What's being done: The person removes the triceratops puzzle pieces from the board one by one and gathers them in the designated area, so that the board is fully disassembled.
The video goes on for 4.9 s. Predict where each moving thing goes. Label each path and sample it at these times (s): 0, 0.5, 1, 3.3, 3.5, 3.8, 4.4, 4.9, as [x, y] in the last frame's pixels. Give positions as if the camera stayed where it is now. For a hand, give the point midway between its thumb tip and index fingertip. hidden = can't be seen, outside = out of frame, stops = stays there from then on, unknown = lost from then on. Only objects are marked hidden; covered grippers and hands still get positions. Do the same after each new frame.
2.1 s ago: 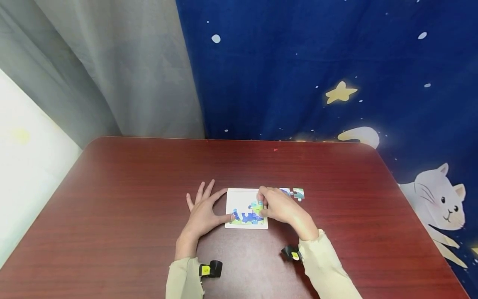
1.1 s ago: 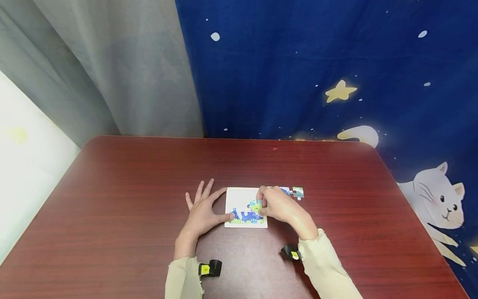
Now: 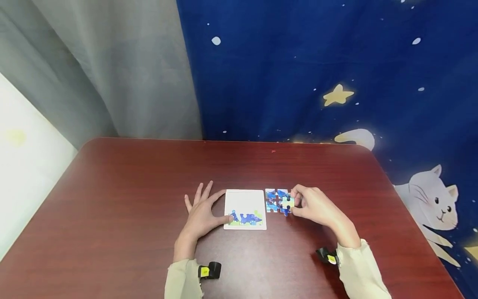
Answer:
light green and blue puzzle piece: [288, 202] [296, 202] [299, 204] stops
right hand: [288, 205] [296, 206] [300, 207] [300, 208] [300, 207] [298, 208] [252, 212] [234, 220]

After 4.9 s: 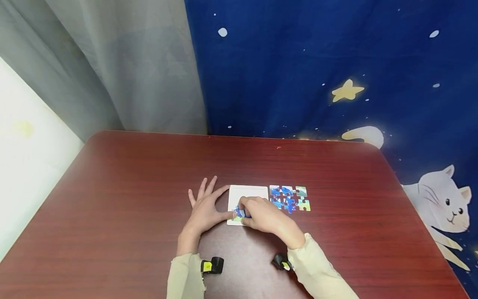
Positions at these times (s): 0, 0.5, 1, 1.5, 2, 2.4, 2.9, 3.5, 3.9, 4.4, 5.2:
green and blue corner puzzle piece: [238, 215] [237, 214] [237, 214] [237, 214] [237, 214] [237, 214] [237, 214] [237, 214] [235, 215] [237, 216] [277, 211]
right hand: [237, 217] [237, 217] [238, 217] [238, 216] [237, 216] [237, 215] [237, 216] [236, 217] [236, 217] [237, 218] [279, 214]

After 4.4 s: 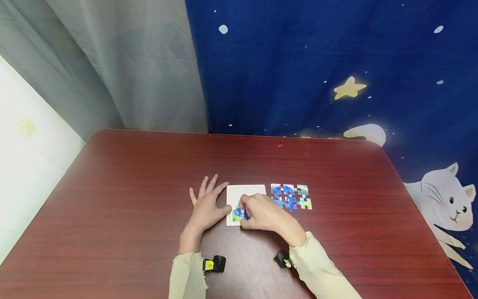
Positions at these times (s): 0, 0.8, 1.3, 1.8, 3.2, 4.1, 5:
green and blue corner puzzle piece: [238, 214] [279, 210] [279, 216] [279, 216] [278, 216] [276, 216] hidden
right hand: [238, 217] [280, 212] [281, 217] [281, 219] [279, 219] [274, 214] [251, 217]

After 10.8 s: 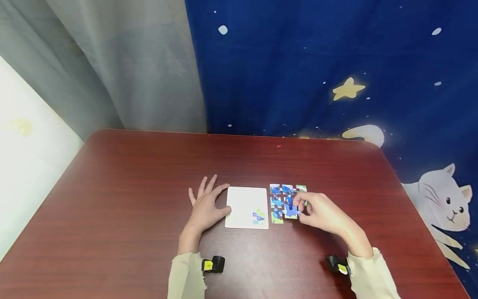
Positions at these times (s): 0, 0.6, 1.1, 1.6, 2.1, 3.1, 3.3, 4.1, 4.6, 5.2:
right hand: [294, 212] [296, 217] [296, 217] [295, 218] [296, 218] [296, 218] [296, 218] [295, 217] [264, 219] [258, 221]

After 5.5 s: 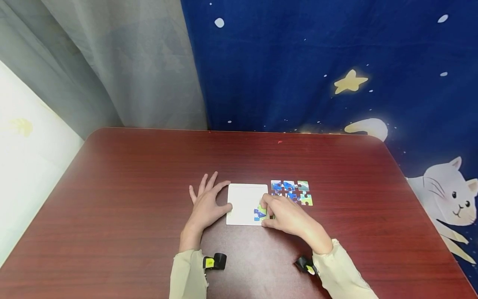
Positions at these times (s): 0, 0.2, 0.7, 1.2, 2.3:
blue and yellow-green corner puzzle piece: [261, 213] [259, 213] [260, 213] [268, 207] [312, 212]
right hand: [259, 218] [259, 218] [259, 218] [269, 210] [312, 215]

